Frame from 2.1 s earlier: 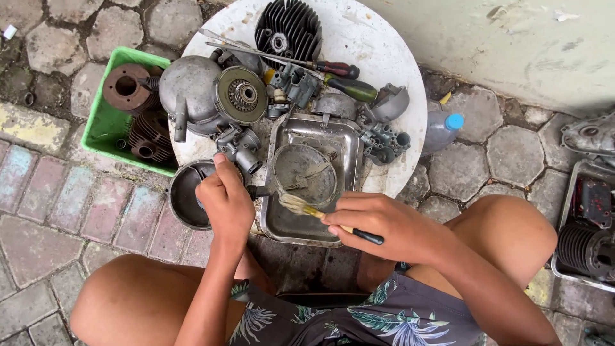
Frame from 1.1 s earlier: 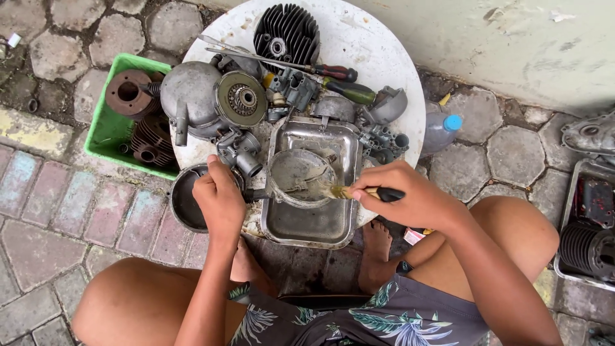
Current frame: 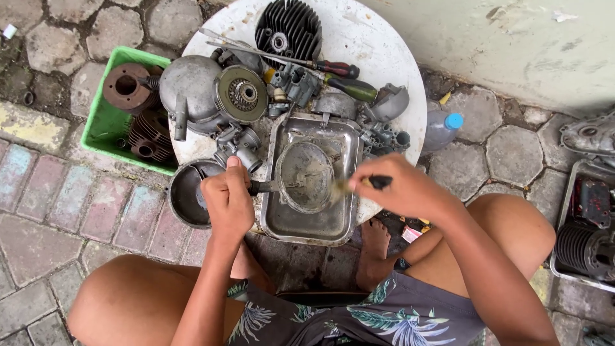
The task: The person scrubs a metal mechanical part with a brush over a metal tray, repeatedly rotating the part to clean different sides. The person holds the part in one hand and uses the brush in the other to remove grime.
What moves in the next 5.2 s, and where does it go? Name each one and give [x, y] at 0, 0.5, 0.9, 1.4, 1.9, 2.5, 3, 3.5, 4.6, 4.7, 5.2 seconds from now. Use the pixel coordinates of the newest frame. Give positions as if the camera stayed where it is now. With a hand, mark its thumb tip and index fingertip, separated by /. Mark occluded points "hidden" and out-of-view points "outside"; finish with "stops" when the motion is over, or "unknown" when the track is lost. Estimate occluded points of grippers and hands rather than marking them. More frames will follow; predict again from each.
round metal clutch cover with lever arm: [305, 177] [303, 177] [303, 176] [308, 175] [302, 157] [291, 148] [285, 144] [287, 143] [281, 146] stops
paintbrush with black-tipped wooden handle: [358, 185] [351, 200] [353, 186] [367, 159] [329, 207] [305, 212] [326, 189] [323, 163] [328, 142] [333, 134] [306, 169]
left hand: [230, 161]/[244, 204] [233, 161]/[244, 204] [230, 157]/[241, 202] [219, 159]/[227, 187] [212, 173]/[213, 198] [203, 182]/[210, 197] [200, 179]/[206, 194] [201, 180]/[207, 196] [192, 178]/[202, 189] stops
right hand: [357, 189]/[357, 198] [346, 201]/[346, 212] [348, 189]/[347, 196] [362, 160]/[351, 163] [336, 213]/[320, 209] [311, 223]/[298, 223] [327, 206]/[318, 203] [327, 176]/[317, 168] [331, 151]/[319, 140] [334, 142]/[325, 132] [309, 179]/[294, 171]

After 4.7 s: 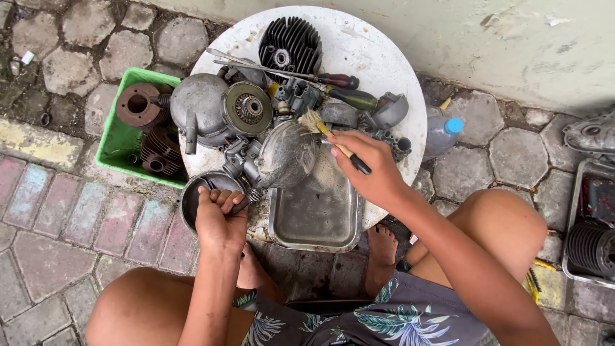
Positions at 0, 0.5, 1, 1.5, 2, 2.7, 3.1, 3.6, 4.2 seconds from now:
round metal clutch cover with lever arm: [287, 155] [285, 152] [283, 146] [286, 150] [299, 163] [301, 175] stops
paintbrush with black-tipped wooden handle: [334, 141] [310, 175] [318, 170] [345, 165] [350, 179] [361, 193] [351, 206] [353, 188] [368, 163]
left hand: [202, 189]/[212, 199] [202, 189]/[213, 199] [213, 170]/[237, 194] [261, 179]/[243, 206] [264, 184]/[247, 217] [258, 182]/[245, 217] [260, 179]/[252, 209] [262, 179]/[255, 213] [262, 182]/[251, 219]
right hand: [335, 149]/[327, 140] [313, 186]/[298, 178] [323, 181]/[311, 178] [344, 171]/[334, 170] [351, 192]/[340, 190] [359, 200]/[352, 206] [347, 210]/[343, 222] [349, 194]/[343, 201] [366, 163]/[359, 165]

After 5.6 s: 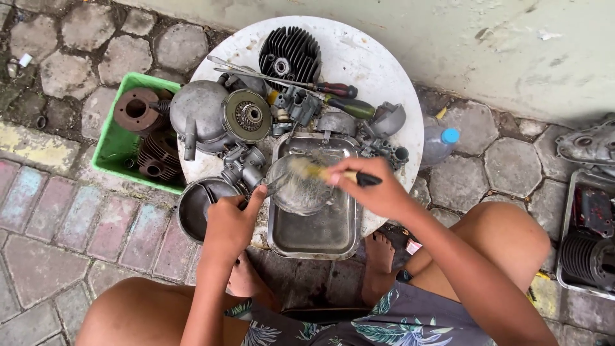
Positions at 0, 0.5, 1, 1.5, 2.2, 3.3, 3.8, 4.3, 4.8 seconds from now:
paintbrush with black-tipped wooden handle: [336, 174] [328, 153] [328, 166] [329, 156] [351, 149] [365, 188] [363, 195] [370, 183] [368, 185]
left hand: [267, 190]/[253, 208] [263, 191]/[255, 208] [274, 199]/[249, 223] [281, 201]/[253, 223] [278, 204]/[251, 224] [265, 193]/[252, 213] [265, 188]/[251, 205] [261, 189]/[251, 206] [267, 190]/[253, 203]
right hand: [334, 180]/[326, 177] [328, 151]/[320, 152] [327, 165]/[321, 169] [324, 159]/[319, 165] [348, 149]/[341, 150] [359, 188]/[352, 193] [358, 197]/[354, 206] [364, 187]/[357, 191] [366, 183]/[361, 191]

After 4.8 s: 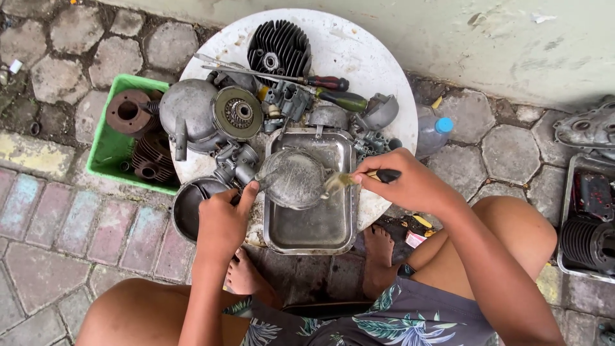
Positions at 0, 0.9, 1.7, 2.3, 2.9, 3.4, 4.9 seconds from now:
paintbrush with black-tipped wooden handle: [360, 178] [357, 163] [336, 163] [340, 148] [346, 142] [334, 176] [322, 186]
left hand: [259, 187]/[247, 201] [257, 186]/[245, 201] [255, 191]/[248, 210] [269, 195]/[243, 221] [283, 203]/[252, 225] [274, 197]/[247, 222] [257, 185]/[246, 217]
right hand: [358, 176]/[353, 185] [352, 167]/[342, 169] [334, 173]/[324, 171] [336, 151]/[328, 147] [342, 140]/[334, 142] [334, 174]/[326, 178] [322, 188]/[314, 195]

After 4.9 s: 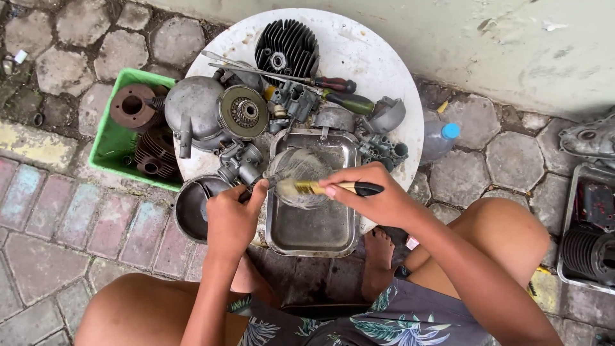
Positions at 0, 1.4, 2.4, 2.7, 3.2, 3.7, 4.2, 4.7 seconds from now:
paintbrush with black-tipped wooden handle: [329, 188] [362, 187] [371, 184] [368, 172] [324, 196] [329, 204] [320, 203] [318, 189]
left hand: [262, 184]/[250, 216] [263, 184]/[251, 217] [263, 187]/[253, 216] [264, 187]/[253, 218] [257, 187]/[255, 219] [265, 189]/[257, 215] [264, 189]/[256, 217] [245, 190]/[255, 220]
right hand: [328, 190]/[321, 197] [362, 188]/[357, 195] [363, 188]/[358, 192] [361, 175]/[356, 175] [322, 202]/[317, 206] [325, 203]/[327, 214] [318, 204]/[321, 217] [318, 188]/[309, 192]

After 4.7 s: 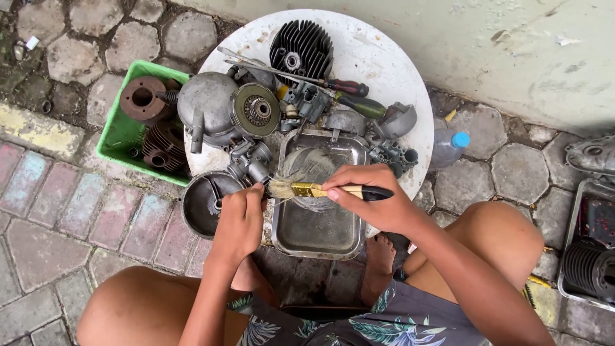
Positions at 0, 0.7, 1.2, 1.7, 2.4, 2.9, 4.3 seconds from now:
paintbrush with black-tipped wooden handle: [330, 190] [340, 186] [353, 181] [366, 165] [340, 203] [351, 195] [353, 198]
left hand: [254, 188]/[262, 218] [256, 191]/[258, 217] [277, 204]/[269, 220] [276, 205]/[269, 220] [264, 200]/[267, 225] [270, 194]/[280, 217] [268, 176]/[277, 199]
right hand: [329, 189]/[320, 193] [340, 187]/[334, 192] [355, 177]/[346, 178] [363, 168]/[355, 166] [337, 204]/[330, 208] [349, 194]/[340, 196] [353, 198]/[346, 205]

